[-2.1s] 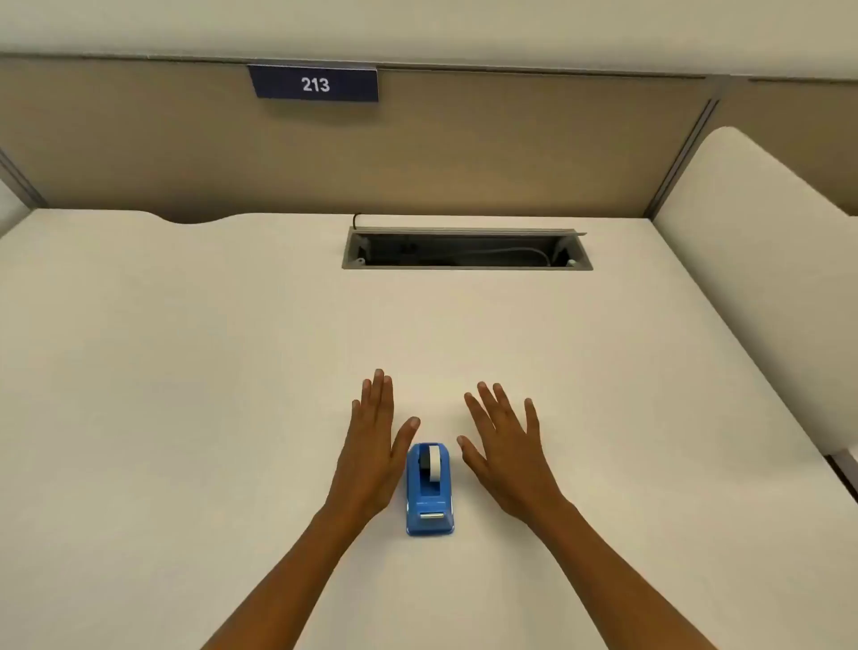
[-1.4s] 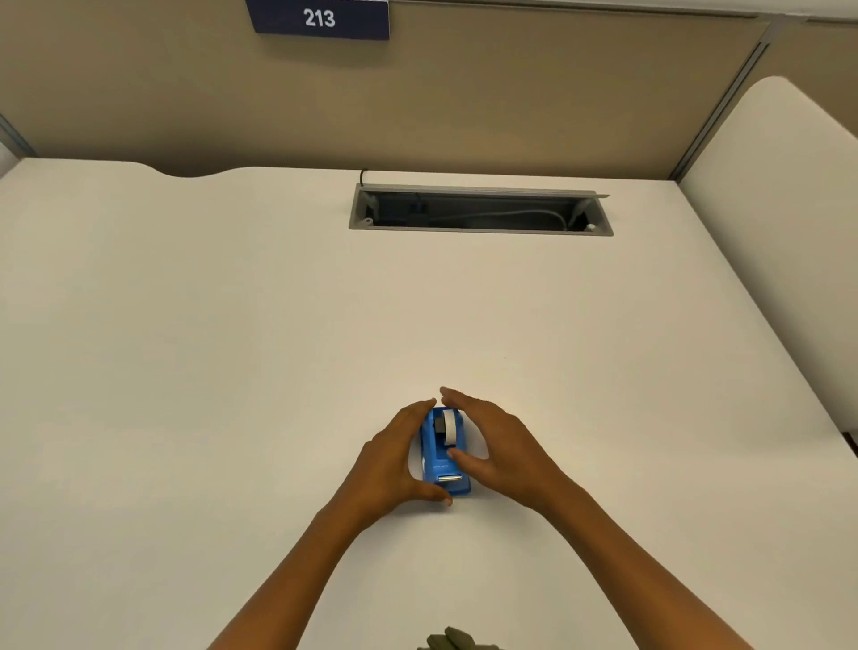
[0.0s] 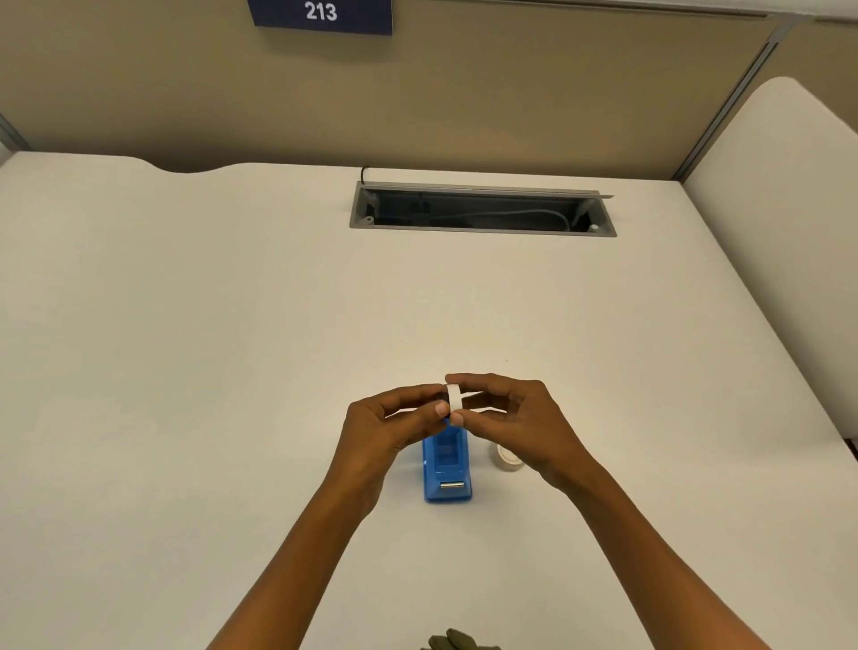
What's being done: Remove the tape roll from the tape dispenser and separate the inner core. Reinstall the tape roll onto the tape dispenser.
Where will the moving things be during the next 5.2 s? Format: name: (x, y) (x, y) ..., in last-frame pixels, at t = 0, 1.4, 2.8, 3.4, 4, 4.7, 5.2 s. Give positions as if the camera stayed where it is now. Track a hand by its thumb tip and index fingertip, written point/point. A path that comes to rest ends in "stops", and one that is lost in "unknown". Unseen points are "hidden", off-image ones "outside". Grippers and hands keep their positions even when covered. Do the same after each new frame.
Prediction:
white tape roll: (454, 399) (431, 357) stops
clear tape roll: (508, 457) (511, 449) (469, 447) (449, 419) (446, 431) stops
black dispenser core: hidden (416, 410) (458, 445) (441, 421) (439, 432) (441, 436) hidden
left hand: (446, 408)/(444, 387) (414, 420)/(415, 397) (457, 459)/(461, 434) (451, 489)/(416, 401) (448, 488)/(419, 415) (450, 452)/(441, 406) (452, 449)/(433, 395)
right hand: (453, 417)/(448, 379) (486, 473)/(481, 432) (468, 473)/(460, 418) (445, 435)/(446, 390) (444, 443)/(441, 402) (451, 420)/(450, 413) (447, 437)/(447, 414)

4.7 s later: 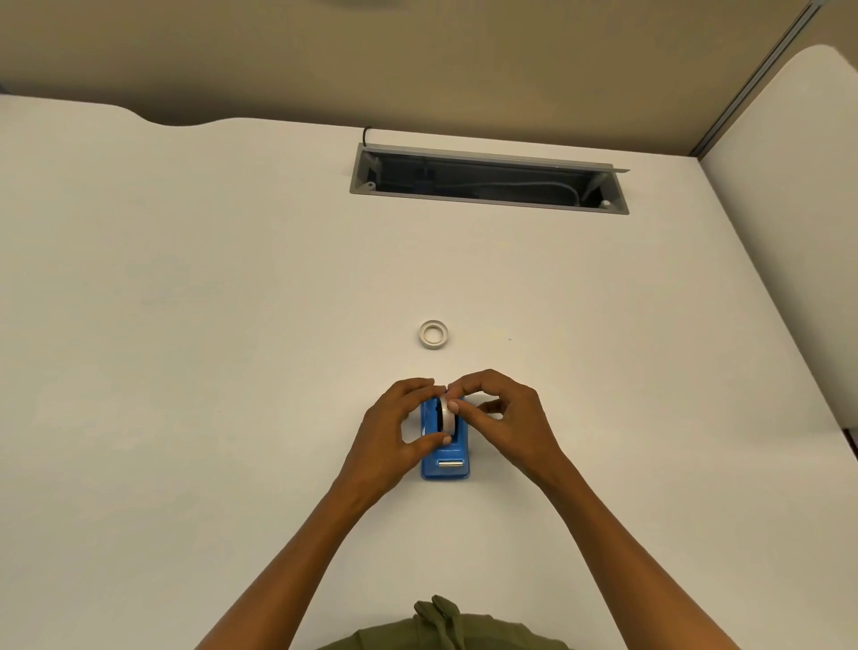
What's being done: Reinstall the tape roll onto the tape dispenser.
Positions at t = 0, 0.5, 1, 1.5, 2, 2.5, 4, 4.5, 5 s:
left hand: (450, 432)/(441, 384) (451, 428)/(434, 373) (447, 424)/(438, 391) (439, 412)/(429, 386) (443, 428)/(435, 389) (443, 419)/(433, 384) (440, 422)/(437, 386) (441, 418)/(436, 385) (443, 429)/(439, 386)
right hand: (452, 399)/(450, 392) (447, 416)/(447, 393) (439, 390)/(440, 393) (455, 400)/(443, 391) (443, 402)/(442, 388) (450, 390)/(446, 387) (437, 402)/(443, 393) (456, 406)/(450, 393) (449, 409)/(450, 398)

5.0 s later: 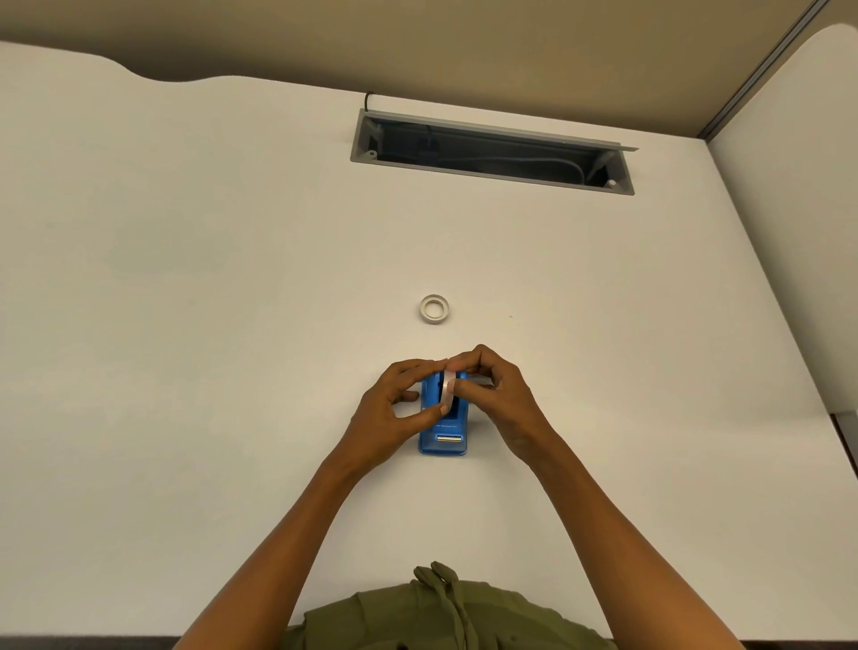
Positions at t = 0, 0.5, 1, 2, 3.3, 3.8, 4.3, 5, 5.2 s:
left hand: (443, 403)/(439, 361) (444, 403)/(439, 362) (445, 404)/(437, 362) (447, 406)/(441, 365) (446, 407)/(437, 365) (447, 407)/(439, 364) (447, 406)/(440, 365) (451, 460)/(433, 354) (452, 456)/(437, 361)
right hand: (449, 384)/(450, 373) (441, 386)/(449, 372) (446, 368)/(449, 372) (449, 386)/(445, 378) (449, 398)/(451, 384) (448, 383)/(447, 380) (447, 390)/(446, 379) (454, 378)/(456, 375) (453, 391)/(451, 394)

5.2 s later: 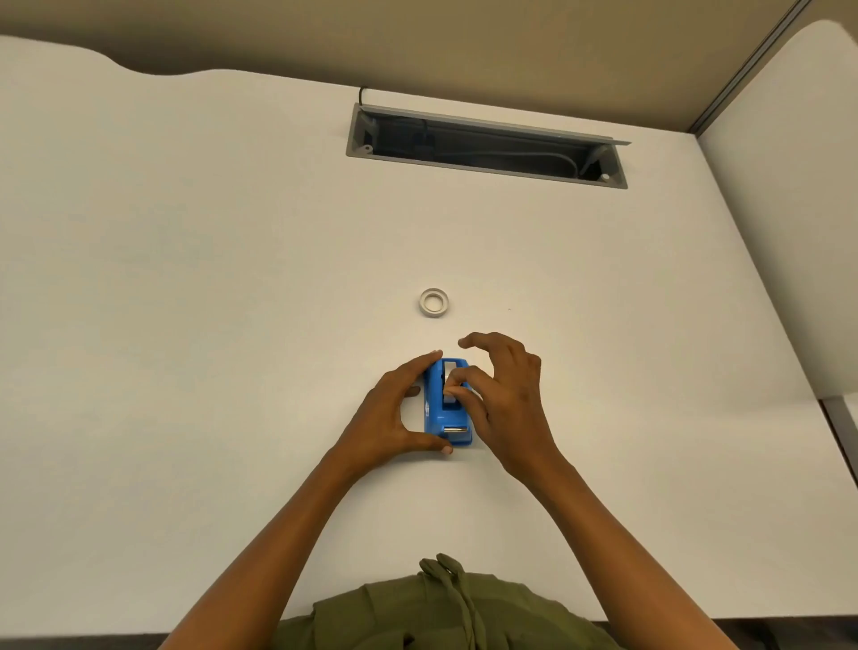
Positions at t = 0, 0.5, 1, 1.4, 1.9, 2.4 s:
right hand: (456, 382)/(454, 385) (458, 401)/(456, 404) (455, 424)/(458, 420) (452, 431)/(459, 422) (452, 435)/(454, 422) (480, 450)/(483, 438)

